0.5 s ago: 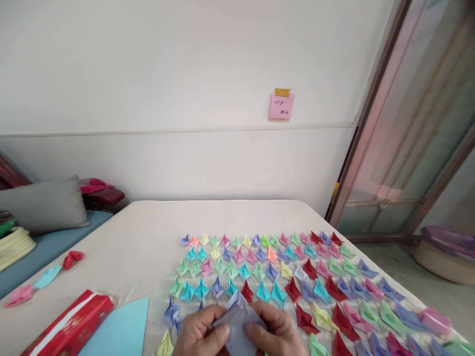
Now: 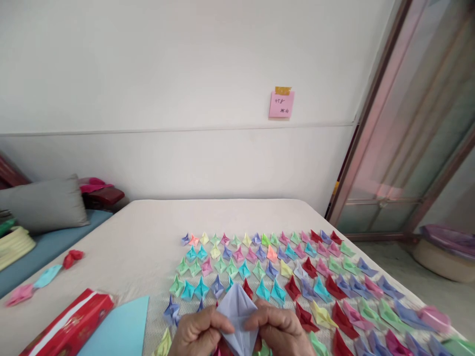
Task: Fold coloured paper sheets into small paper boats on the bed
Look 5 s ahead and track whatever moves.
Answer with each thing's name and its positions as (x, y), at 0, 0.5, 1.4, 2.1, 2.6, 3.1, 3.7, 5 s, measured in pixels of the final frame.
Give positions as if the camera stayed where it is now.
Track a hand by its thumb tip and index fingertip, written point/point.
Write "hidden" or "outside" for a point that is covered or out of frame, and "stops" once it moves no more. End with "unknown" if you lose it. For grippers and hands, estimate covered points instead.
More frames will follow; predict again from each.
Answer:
lavender folded paper: (237, 317) (237, 316) (230, 307) (229, 304) (229, 305) (230, 308) (231, 312) (223, 311)
right hand: (253, 331)/(248, 332) (251, 335)/(239, 334) (249, 324)/(247, 301) (249, 317)/(250, 323) (251, 321)/(243, 327) (247, 321)/(246, 317) (239, 320)/(247, 333) (233, 327)/(237, 345)

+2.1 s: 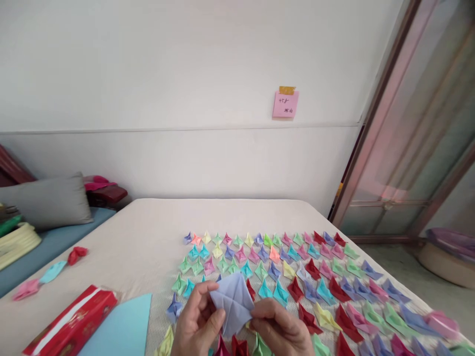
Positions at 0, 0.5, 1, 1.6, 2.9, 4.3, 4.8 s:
lavender folded paper: (232, 304) (232, 304) (233, 307) (234, 311) (226, 310) (252, 309) (250, 312)
left hand: (222, 304)/(218, 288) (224, 303)/(220, 288) (225, 304)/(217, 285) (225, 300)/(216, 286) (220, 297)/(219, 310) (235, 314)/(234, 326) (232, 309)/(228, 321)
right hand: (252, 317)/(254, 323) (254, 321)/(246, 326) (251, 321)/(250, 317) (242, 320)/(250, 333) (236, 327)/(240, 344) (249, 306)/(251, 307) unknown

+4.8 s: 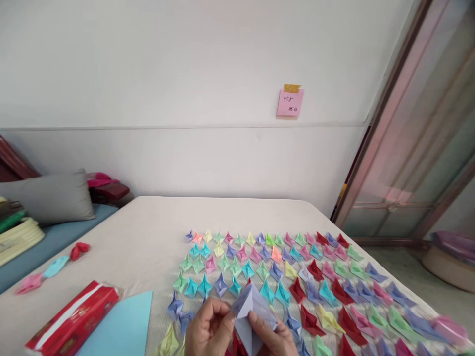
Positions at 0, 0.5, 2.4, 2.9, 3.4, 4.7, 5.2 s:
lavender folded paper: (252, 312) (253, 314) (252, 323) (241, 339) (247, 329) (240, 309) (242, 312)
left hand: (234, 309)/(230, 321) (235, 316)/(244, 312) (241, 320)/(235, 305) (234, 307)/(219, 332) (238, 320)/(228, 333) (234, 307)/(237, 308) (235, 314)/(233, 322)

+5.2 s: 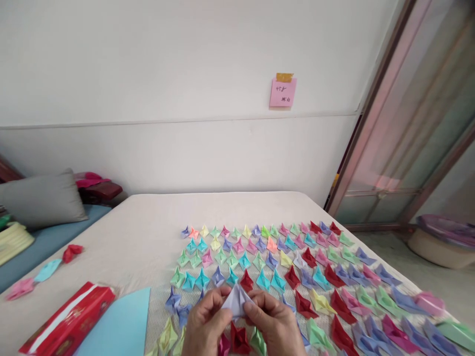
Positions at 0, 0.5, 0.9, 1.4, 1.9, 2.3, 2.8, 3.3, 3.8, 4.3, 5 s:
lavender folded paper: (237, 302) (237, 302) (237, 301) (238, 303) (240, 308) (242, 308) (229, 324) (229, 319) (235, 319) (239, 316) (235, 319)
left hand: (231, 304)/(228, 312) (236, 303)/(233, 307) (232, 304)/(224, 317) (232, 305)/(225, 312) (235, 314)/(244, 306) (234, 312)/(242, 300) (231, 315)/(232, 302) (224, 291)/(240, 302) (240, 316)/(242, 314) (238, 310)/(238, 320) (243, 315)/(242, 322)
right hand: (245, 300)/(251, 317) (245, 302)/(251, 312) (246, 300)/(253, 312) (248, 300)/(256, 308) (246, 303)/(255, 300) (259, 294)/(256, 294) (245, 316)/(236, 314) (245, 312)/(243, 326) (247, 312)/(247, 325) (251, 311)/(249, 324) (248, 314)/(247, 327)

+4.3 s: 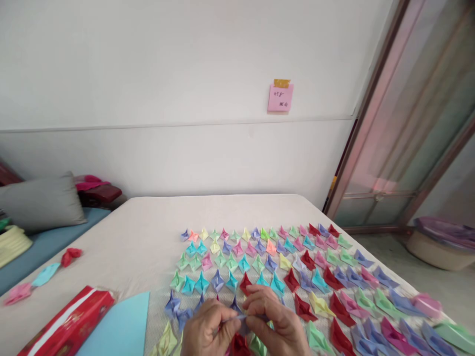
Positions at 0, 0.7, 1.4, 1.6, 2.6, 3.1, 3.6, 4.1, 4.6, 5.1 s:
lavender folded paper: (239, 319) (234, 322) (236, 317) (234, 321) (232, 315) (231, 312) (232, 314) (230, 313) (243, 323) (240, 329)
left hand: (238, 313)/(238, 323) (242, 317)/(241, 325) (244, 320)/(242, 320) (244, 322)/(244, 326) unknown
right hand: (250, 314)/(248, 327) (247, 317)/(247, 330) (250, 316)/(249, 327) (248, 319)/(246, 328) (254, 314)/(255, 327) (251, 316)/(246, 316) (250, 315)/(245, 313) (248, 318)/(240, 318) (249, 319)/(250, 327) (250, 325)/(254, 333)

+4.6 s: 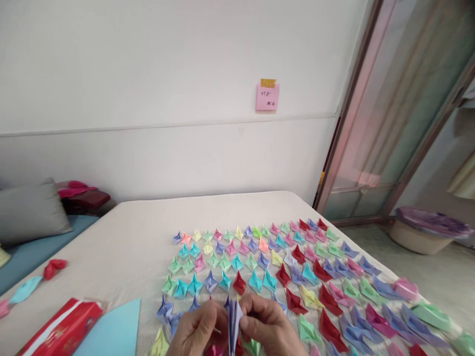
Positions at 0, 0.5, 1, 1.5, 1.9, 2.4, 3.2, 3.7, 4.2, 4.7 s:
right hand: (238, 319)/(240, 326) (239, 324)/(243, 331) (237, 322)/(246, 312) (238, 325)/(240, 302) (236, 328)/(236, 307) (238, 329)/(235, 309) (236, 324)/(234, 305) (236, 330)/(236, 310) (231, 312)/(238, 318) (235, 319)/(236, 325)

